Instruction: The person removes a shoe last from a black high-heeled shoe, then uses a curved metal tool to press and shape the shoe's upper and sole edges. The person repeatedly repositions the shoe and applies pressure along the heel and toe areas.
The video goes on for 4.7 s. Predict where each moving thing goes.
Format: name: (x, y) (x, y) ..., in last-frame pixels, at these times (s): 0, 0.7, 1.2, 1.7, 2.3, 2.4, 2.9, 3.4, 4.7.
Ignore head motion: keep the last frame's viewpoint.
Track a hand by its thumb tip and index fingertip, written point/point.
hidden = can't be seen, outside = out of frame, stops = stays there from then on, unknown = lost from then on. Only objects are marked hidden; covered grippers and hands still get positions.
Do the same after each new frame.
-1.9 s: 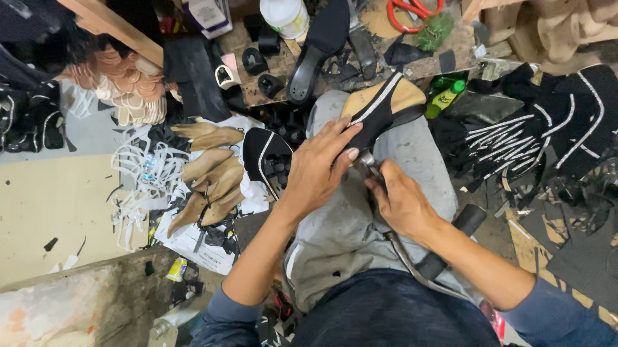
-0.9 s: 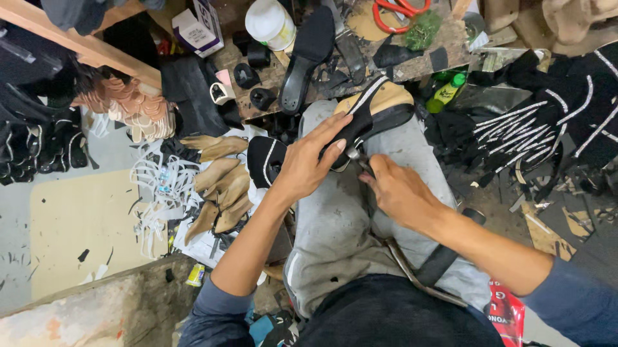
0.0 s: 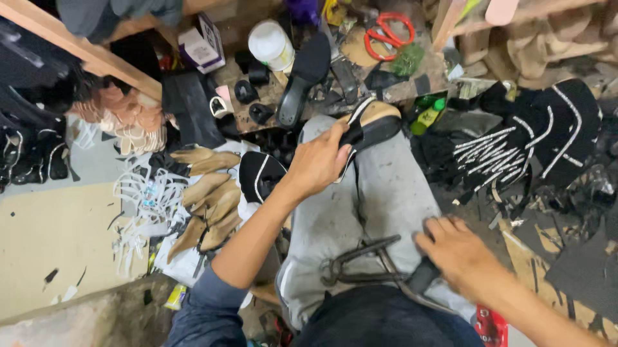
black rhinestone-trimmed shoe on wooden last: (368, 126) (359, 146) (350, 145) (350, 144) (353, 143) (353, 142) (346, 144) (342, 140) (339, 102)
metal lasting pincers: (359, 264) (359, 264) (359, 264) (359, 264) (359, 264) (359, 264) (359, 264) (349, 255) (409, 158)
curved metal hammer with black handle: (423, 275) (402, 176) (384, 198) (333, 210) (430, 128) (526, 190) (429, 249) stops
left hand: (349, 149)/(345, 125) (333, 180)/(331, 156) (332, 182)/(326, 156) (332, 184)/(326, 163) (331, 181)/(328, 160) (332, 178)/(329, 158) (327, 180)/(318, 141) (392, 142)/(394, 83) (334, 121)/(328, 91)
right hand: (434, 262)/(411, 236) (383, 181)/(398, 176) (374, 207)/(373, 187) (350, 218)/(354, 202) (405, 160)/(414, 162) (403, 166)/(410, 161) (439, 250)/(435, 233) (351, 256)/(342, 239) (403, 138)/(413, 134)

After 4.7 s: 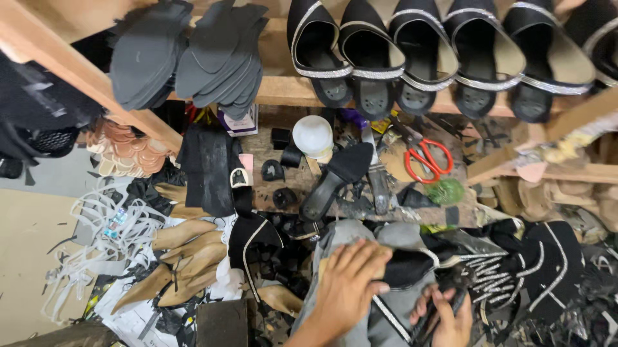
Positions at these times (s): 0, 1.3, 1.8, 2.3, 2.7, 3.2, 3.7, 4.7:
black rhinestone-trimmed shoe on wooden last: (396, 268) (406, 309) (413, 304) (420, 309) (416, 322) (404, 295) stops
metal lasting pincers: (435, 310) (413, 289) (413, 286) outside stops
left hand: (386, 287)/(386, 252) (399, 312)/(400, 278) (411, 307)/(415, 275) (426, 313)/(418, 290) outside/(411, 299) (393, 316)/(415, 269) (395, 315)/(413, 265) (377, 318)/(388, 271)
right hand: (437, 294)/(447, 294) outside/(439, 333) (453, 344)/(449, 321) outside outside outside/(460, 330) outside outside

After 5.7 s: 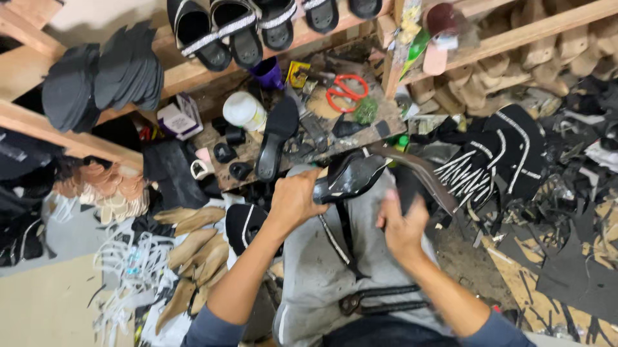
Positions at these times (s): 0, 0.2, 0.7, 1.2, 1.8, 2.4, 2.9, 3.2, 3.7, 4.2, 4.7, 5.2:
black rhinestone-trimmed shoe on wooden last: (338, 181) (339, 181) (338, 184) (334, 171) (347, 200) (303, 199) (275, 193) (267, 197) (272, 200) (312, 181) (302, 184) (265, 206)
curved metal hammer with black handle: (410, 183) (412, 181) (449, 159) (424, 261) (387, 308) stops
left hand: (325, 205)/(318, 171) (324, 208)/(317, 173) (323, 213)/(315, 175) (324, 212)/(308, 158) (259, 196)/(337, 157) (226, 171)/(295, 151) (251, 184)/(250, 172) (229, 186)/(248, 176) (232, 186)/(252, 173) (286, 189)/(268, 166) (271, 191)/(251, 166) (250, 195)/(258, 186)
right hand: (396, 186)/(396, 192) (396, 186)/(395, 189) (412, 173)/(416, 177) (415, 269)/(419, 258) (357, 283)/(381, 234) (336, 270)/(346, 220) (344, 242)/(320, 228) (350, 247)/(342, 246) (337, 238)/(334, 223) (350, 231)/(332, 240) (350, 227)/(333, 235) (347, 262)/(354, 262)

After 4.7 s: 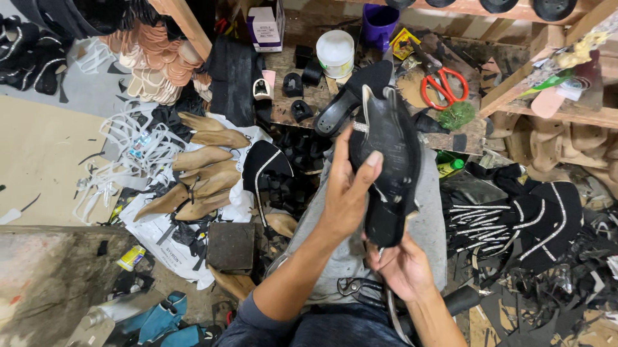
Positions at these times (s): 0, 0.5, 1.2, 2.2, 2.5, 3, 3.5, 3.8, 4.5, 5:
black rhinestone-trimmed shoe on wooden last: (388, 164) (334, 166) (340, 180) (400, 239) (402, 236) (390, 217) (385, 217) (385, 218) (383, 213) (385, 204)
left hand: (374, 157)/(357, 121) (322, 147)/(329, 142) (327, 154)/(334, 156) (389, 206)/(413, 219) (400, 204)/(417, 212) (369, 232)/(367, 219) (361, 235)/(359, 218) (359, 236)/(356, 220) (347, 228)/(352, 225) (342, 222)/(365, 227)
right hand: (401, 227)/(379, 225) (396, 259)/(399, 262) (383, 275)/(393, 291) (410, 287)/(414, 280) (406, 258)/(403, 251) (394, 244)/(392, 232) (396, 246)/(400, 246) (396, 249)/(399, 248) (389, 242)/(393, 239) (381, 229)/(396, 222)

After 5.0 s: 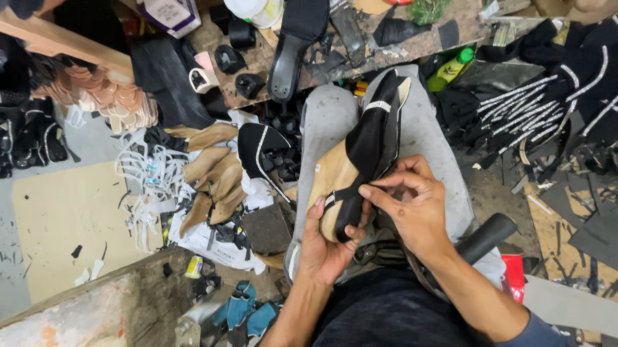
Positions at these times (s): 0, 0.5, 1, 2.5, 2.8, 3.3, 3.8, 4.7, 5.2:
black rhinestone-trimmed shoe on wooden last: (361, 159) (375, 155) (356, 110) (363, 103) (364, 115) (373, 126) (348, 143) (353, 67) (387, 69)
metal lasting pincers: (382, 254) (382, 254) (382, 254) (382, 254) (382, 254) (382, 254) (382, 254) (391, 241) (371, 247)
curved metal hammer with black handle: (473, 246) (473, 246) (440, 271) (456, 228) (422, 210) (469, 280) stops
left hand: (318, 199)/(350, 191) (302, 200)/(337, 184) (310, 126)/(299, 110) (318, 115)/(315, 101) (331, 141)/(318, 109) (361, 120)/(364, 65) (244, 85)/(334, 66) (367, 74)/(337, 27) (402, 78)/(386, 23)
right hand: (363, 191)/(379, 176) (371, 189)/(377, 149) (456, 271)/(441, 230) (417, 216)/(419, 178) (422, 217)/(423, 188) (425, 192)/(444, 150) (369, 223)/(402, 178) (368, 255)/(369, 237) (372, 270)/(374, 256)

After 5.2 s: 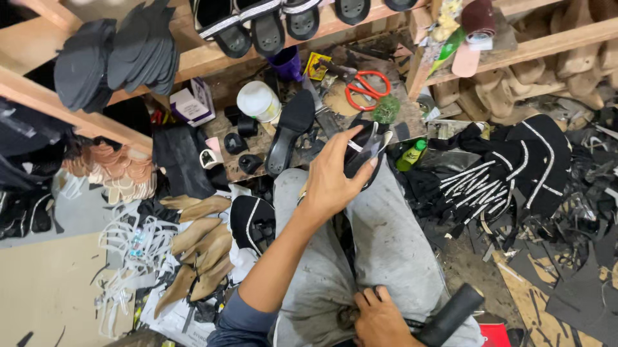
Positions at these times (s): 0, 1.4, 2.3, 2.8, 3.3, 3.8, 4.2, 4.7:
black rhinestone-trimmed shoe on wooden last: (361, 156) (354, 188) (361, 183) (356, 190) (366, 184) (369, 186) (370, 187) (366, 192)
metal lasting pincers: (359, 316) (430, 188) (411, 194) (407, 194) (395, 181) (394, 172) (393, 173) (396, 177)
left hand: (372, 162)/(358, 128) (374, 180)/(372, 151) (385, 182)/(387, 145) (386, 178)/(380, 143) (378, 185)/(379, 146) (367, 169)/(369, 149) (370, 170)/(372, 152) (367, 174)/(373, 158)
right hand: (362, 342)/(362, 326) (408, 199)/(419, 197) (399, 196)/(396, 202) (396, 191)/(395, 198) (419, 202)/(423, 188) (413, 196)/(419, 180) (414, 197)/(419, 179) (413, 201)/(420, 186)

